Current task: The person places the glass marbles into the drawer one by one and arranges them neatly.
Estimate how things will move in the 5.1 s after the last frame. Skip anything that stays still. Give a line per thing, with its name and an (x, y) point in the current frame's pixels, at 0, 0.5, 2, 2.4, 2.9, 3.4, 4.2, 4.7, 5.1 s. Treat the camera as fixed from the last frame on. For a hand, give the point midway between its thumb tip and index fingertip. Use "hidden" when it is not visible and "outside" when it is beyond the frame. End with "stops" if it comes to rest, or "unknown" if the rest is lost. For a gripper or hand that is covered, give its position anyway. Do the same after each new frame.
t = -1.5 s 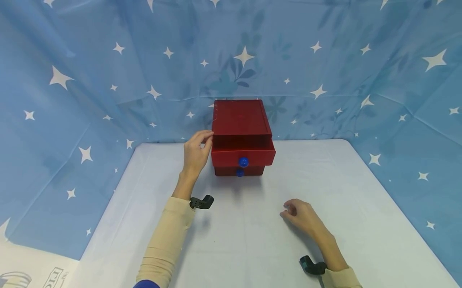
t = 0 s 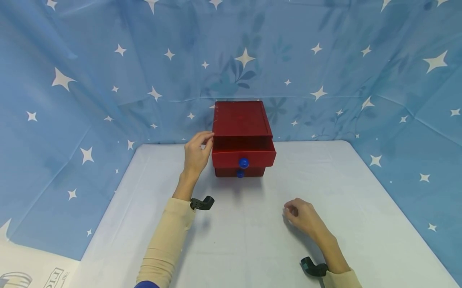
small clear glass marble: (285, 208) (286, 205) (285, 191) (284, 183) (279, 167) (277, 157) (272, 146) (267, 145) hidden
right hand: (290, 211) (290, 207) (287, 192) (287, 185) (285, 170) (283, 160) (275, 148) stops

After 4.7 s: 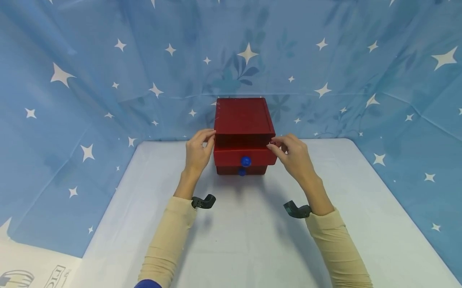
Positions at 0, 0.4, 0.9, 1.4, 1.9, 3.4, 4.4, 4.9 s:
right hand: (275, 145) (275, 145) (276, 144) (282, 144) (287, 146) (314, 158) (319, 178) (326, 190)

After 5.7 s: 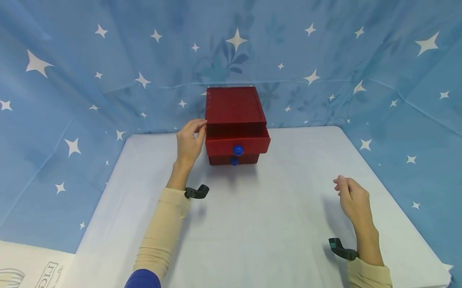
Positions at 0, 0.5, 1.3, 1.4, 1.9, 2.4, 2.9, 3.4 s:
left hand: (209, 122) (208, 122) (206, 131) (206, 133) (209, 139) (212, 144) (211, 140) unknown
right hand: (342, 181) (330, 174) (298, 153) (294, 151) (276, 146) (273, 144) (272, 139) unknown

